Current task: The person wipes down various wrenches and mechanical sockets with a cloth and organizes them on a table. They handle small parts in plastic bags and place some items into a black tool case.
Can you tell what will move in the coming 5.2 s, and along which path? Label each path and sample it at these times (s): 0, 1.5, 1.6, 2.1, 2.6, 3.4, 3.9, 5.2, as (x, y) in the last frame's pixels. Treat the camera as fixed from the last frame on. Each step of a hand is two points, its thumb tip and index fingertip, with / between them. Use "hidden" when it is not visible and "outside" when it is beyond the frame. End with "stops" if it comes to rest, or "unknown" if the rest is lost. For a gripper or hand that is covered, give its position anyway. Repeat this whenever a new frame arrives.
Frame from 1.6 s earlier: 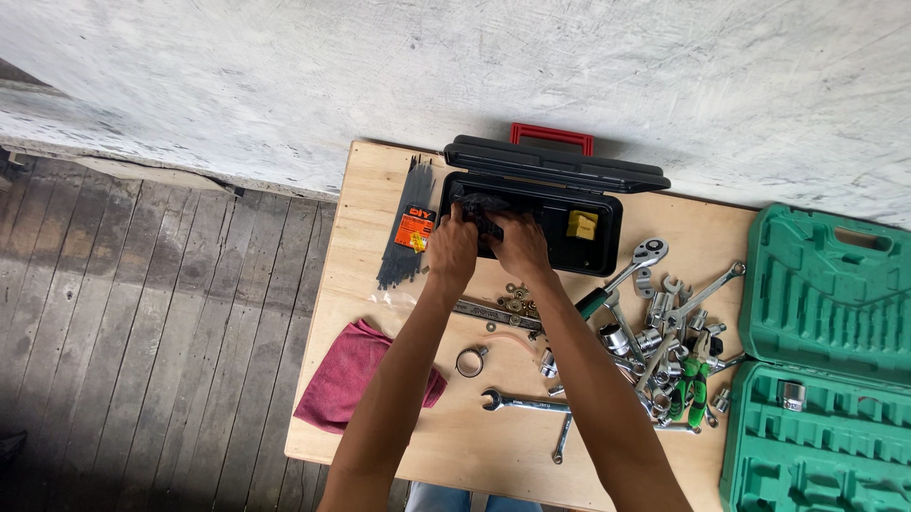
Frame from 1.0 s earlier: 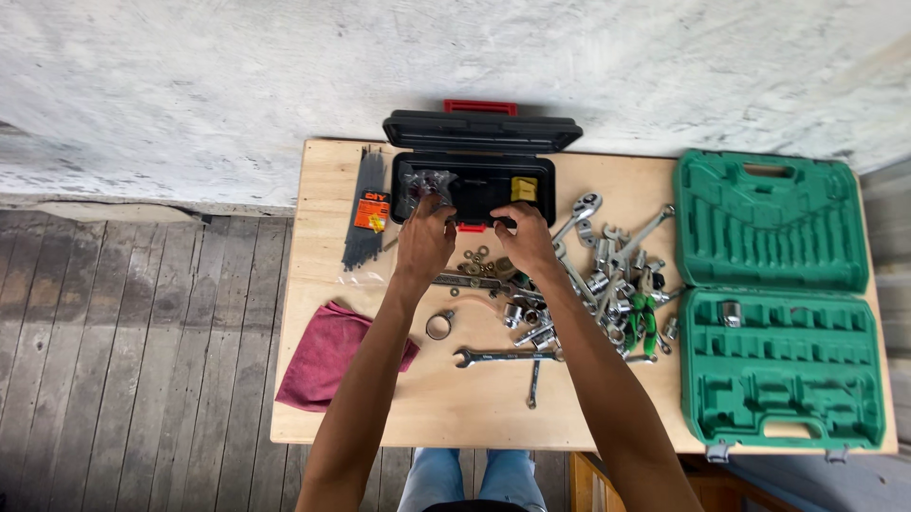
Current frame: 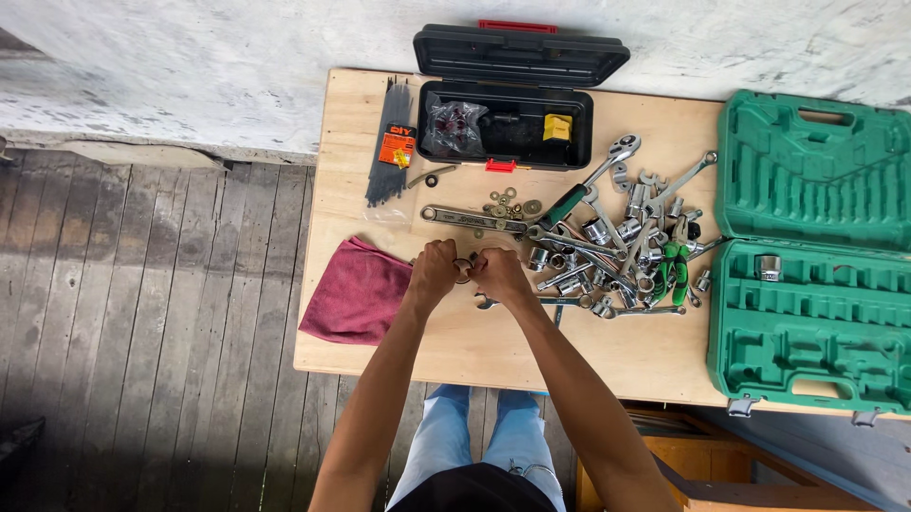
maroon cloth: (356, 294) (356, 294) (356, 294) (356, 294) (356, 294) (373, 287) (405, 295) (418, 256)
silver combination wrench: (572, 245) (572, 245) (572, 245) (572, 245) (572, 245) (572, 245) (572, 245) (591, 242)
small tape roll: (463, 269) (441, 120) stops
left hand: (452, 262)/(449, 257) (417, 143)/(414, 118) (413, 152)/(406, 130) (446, 221)/(445, 208) (492, 213)/(491, 200) (354, 289)/(317, 274) (387, 296)/(393, 281) (569, 233)/(570, 232)
right hand: (467, 270)/(476, 273) (462, 139)/(457, 125) (463, 147)/(457, 138) (473, 208)/(467, 202) (528, 221)/(522, 214) (409, 297)/(402, 261) (416, 303)/(416, 257) (599, 254)/(605, 238)

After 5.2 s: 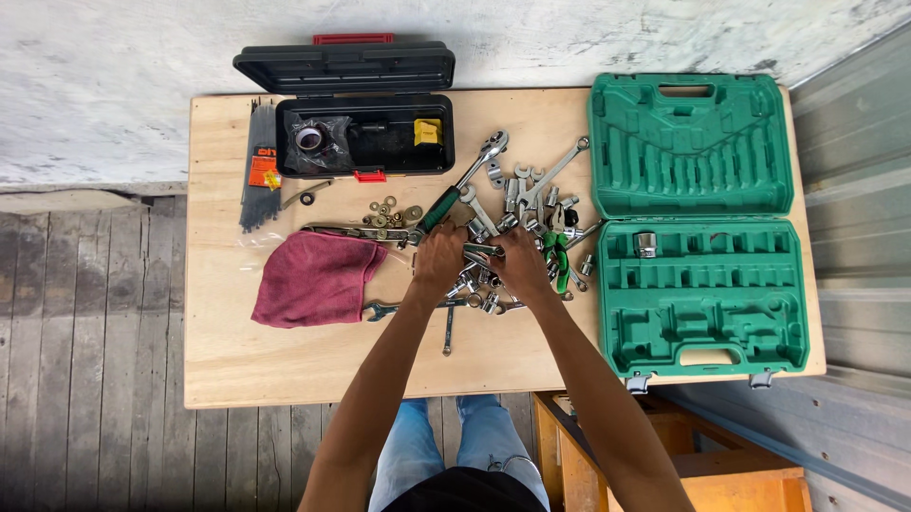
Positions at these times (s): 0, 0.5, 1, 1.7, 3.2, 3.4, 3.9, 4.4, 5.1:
maroon cloth: (316, 279) (316, 279) (316, 279) (316, 279) (654, 211) (577, 208) (603, 210) (615, 222) (614, 255)
silver combination wrench: (481, 249) (480, 227) (424, 225) (216, 292) (502, 178) (589, 200) (605, 223) (599, 233) (589, 251)
left hand: (459, 242)/(460, 241) (454, 241)/(449, 238) (376, 246)/(384, 245) (183, 301)/(198, 297) (453, 164)/(466, 160) (514, 192)/(530, 186) (521, 227)/(542, 222) (526, 233)/(549, 225) (504, 250)/(537, 232)
right hand: (489, 260)/(493, 243) (508, 210)/(500, 210) (478, 193)/(466, 193) (297, 309)/(298, 295) (715, 243)/(677, 207) (533, 243)/(528, 210) (541, 255)/(534, 226) (545, 268)/(534, 228) (744, 269)/(707, 230)

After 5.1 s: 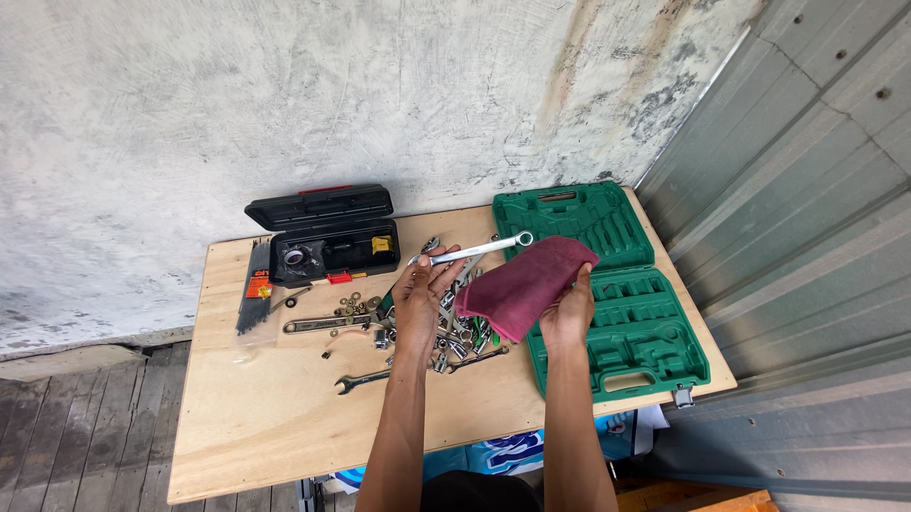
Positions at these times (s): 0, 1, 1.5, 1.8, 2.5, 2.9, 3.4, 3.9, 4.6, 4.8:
maroon cloth: (524, 284) (519, 239) (525, 257) (500, 273) (505, 263) (511, 275) (473, 260) (476, 268) (498, 264) (511, 277)
silver combination wrench: (473, 250) (449, 260) (457, 263) (456, 260) (465, 265) (448, 256) (477, 257) (462, 262) (441, 270) (441, 274)
left hand: (423, 257)/(446, 251) (416, 265)/(436, 258) (417, 260)/(438, 257) (411, 261)/(431, 255) (417, 269)/(407, 250) (397, 262)/(413, 259) (436, 268)/(443, 261) (428, 267)/(439, 281) (396, 270)/(415, 275) (383, 267)/(402, 273)
right hand: (591, 264)/(568, 249) (489, 254)/(492, 276) (503, 258)/(513, 246) (543, 259)/(526, 249) (514, 258)/(514, 243) (548, 253)/(533, 244) (440, 290)/(444, 257) (438, 284)/(439, 260) (469, 274)/(482, 250) (522, 266)/(511, 276)

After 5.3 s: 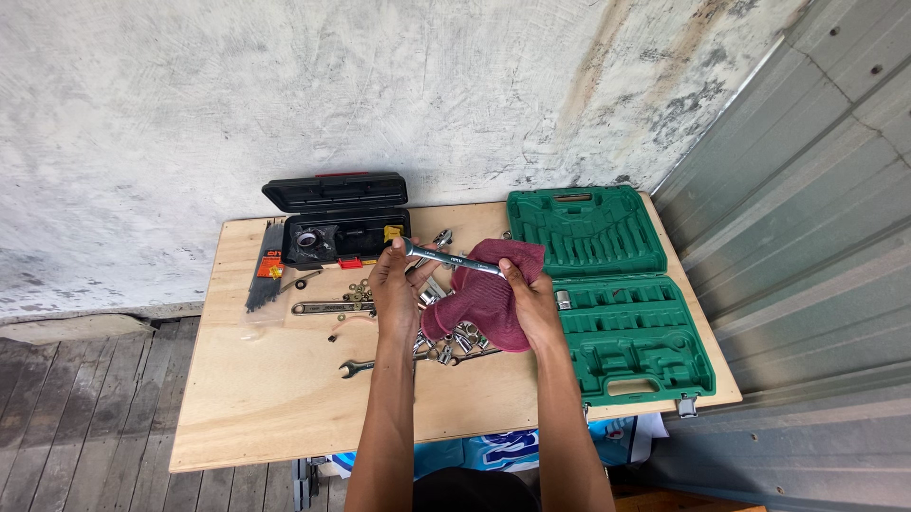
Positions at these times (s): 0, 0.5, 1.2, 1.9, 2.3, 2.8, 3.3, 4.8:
maroon cloth: (488, 296) (488, 293) (522, 213) (524, 268) (500, 220) (491, 247) (493, 261) (518, 280)
silver combination wrench: (455, 260) (430, 240) (486, 262) (458, 241) (465, 262) (477, 258) (489, 254) (461, 251)
left hand: (396, 241)/(418, 245) (439, 247)/(452, 245) (474, 282)/(481, 268) (442, 264)/(457, 262) (465, 274)/(466, 259) (470, 279)/(472, 265) (478, 279)/(481, 264) (425, 246)/(421, 247)
right hand: (505, 263)/(496, 266) (509, 263)/(495, 266) (504, 230)/(507, 199) (552, 242)/(535, 242) (494, 258)/(491, 227) (483, 263)/(471, 236) (537, 245)/(510, 237) (507, 255)/(511, 264)

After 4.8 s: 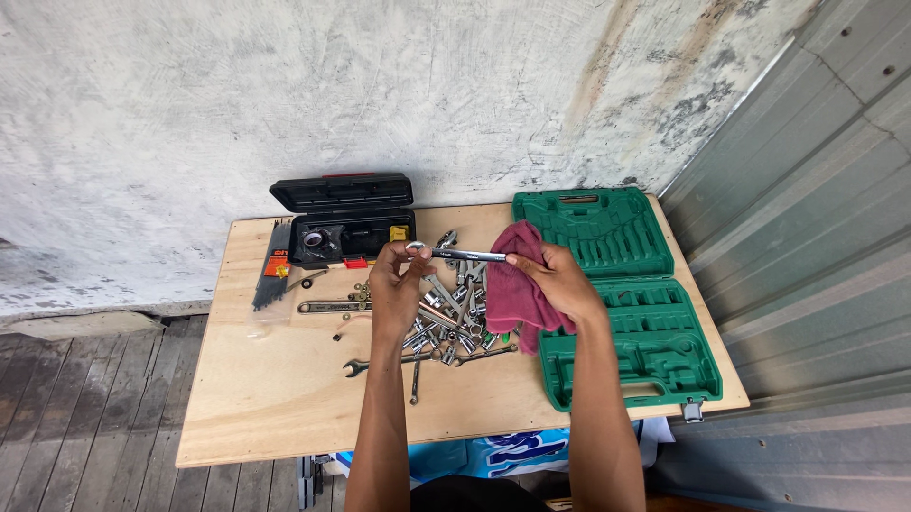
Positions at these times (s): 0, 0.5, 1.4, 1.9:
maroon cloth: (521, 284) (511, 270) (500, 253) (498, 268)
left hand: (428, 249)/(424, 250) (422, 258)/(436, 251) (444, 262)/(453, 260) (437, 268)/(447, 267)
right hand: (511, 259)/(514, 268) (554, 239)/(540, 238) (464, 268)/(470, 230) (461, 276)/(457, 240)

